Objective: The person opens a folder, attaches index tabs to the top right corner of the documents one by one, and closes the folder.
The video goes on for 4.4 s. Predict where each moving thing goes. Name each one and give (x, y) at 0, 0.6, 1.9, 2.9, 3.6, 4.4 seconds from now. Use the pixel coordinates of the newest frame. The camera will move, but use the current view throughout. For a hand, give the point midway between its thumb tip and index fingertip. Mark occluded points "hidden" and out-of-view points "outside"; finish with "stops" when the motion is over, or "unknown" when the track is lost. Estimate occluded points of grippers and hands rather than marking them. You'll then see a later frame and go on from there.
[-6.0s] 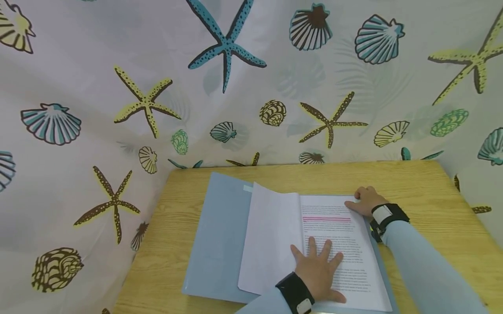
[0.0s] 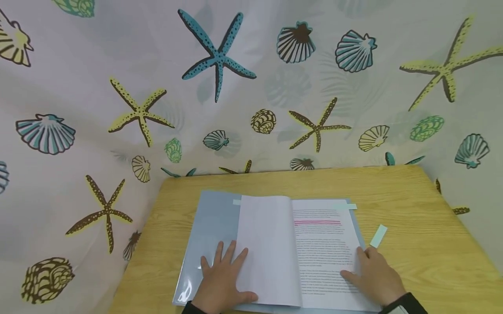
right hand: (346, 256) (346, 257) (337, 255) (345, 238) (348, 246) unknown

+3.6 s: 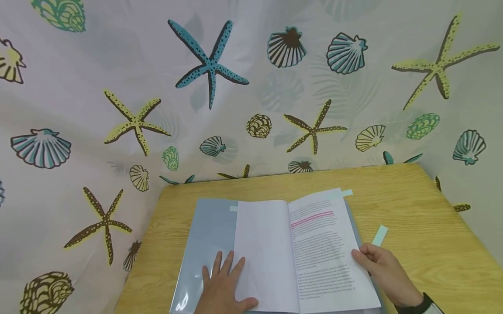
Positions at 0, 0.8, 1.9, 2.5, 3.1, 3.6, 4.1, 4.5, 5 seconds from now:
printed page with pink highlight: (329, 249) hidden (260, 256) (260, 255) (261, 253) stops
pad of pale green index tabs: (380, 236) (380, 236) (380, 236) (380, 236) (380, 236) (380, 236) (379, 234) (378, 234) (377, 226)
left hand: (253, 272) (250, 269) (259, 254) (256, 262) (256, 263) (258, 261) (262, 260) (265, 258) (271, 250)

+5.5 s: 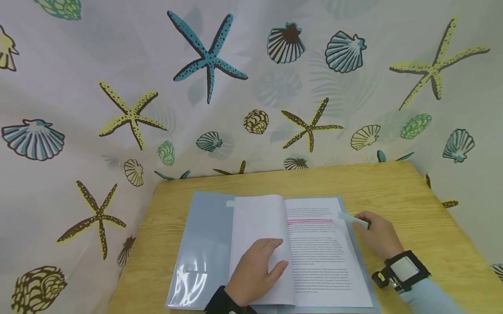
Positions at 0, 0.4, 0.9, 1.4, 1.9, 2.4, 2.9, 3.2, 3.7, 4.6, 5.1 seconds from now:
pad of pale green index tabs: (354, 220) (317, 235) (309, 243) (296, 234) (289, 236) (293, 236) (293, 240) (294, 242) (296, 240) (296, 235) (301, 228)
left hand: (285, 245) (298, 238) (302, 246) (295, 234) stops
right hand: (349, 217) (316, 232) (304, 241) (297, 239) (298, 235) (300, 236) (302, 240) (304, 243) (307, 238) (304, 235) (313, 222)

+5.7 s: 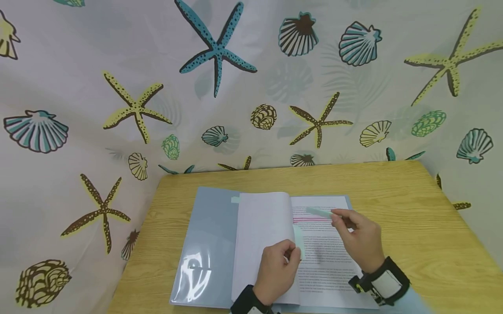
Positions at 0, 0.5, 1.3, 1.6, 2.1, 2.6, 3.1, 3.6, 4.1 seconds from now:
pad of pale green index tabs: (321, 213) (334, 182) (327, 188) stops
pale green index tab: (299, 241) (298, 242) (297, 241) (297, 241) (296, 239) (300, 237) (303, 234) (302, 242) (311, 244)
left hand: (299, 247) (298, 248) (298, 247) (298, 247) (298, 245) (302, 246) (303, 239) (300, 235) (309, 238)
right hand: (330, 211) (341, 180) (335, 187) (336, 187) (325, 192) (303, 232) (304, 235) (305, 241) (309, 230)

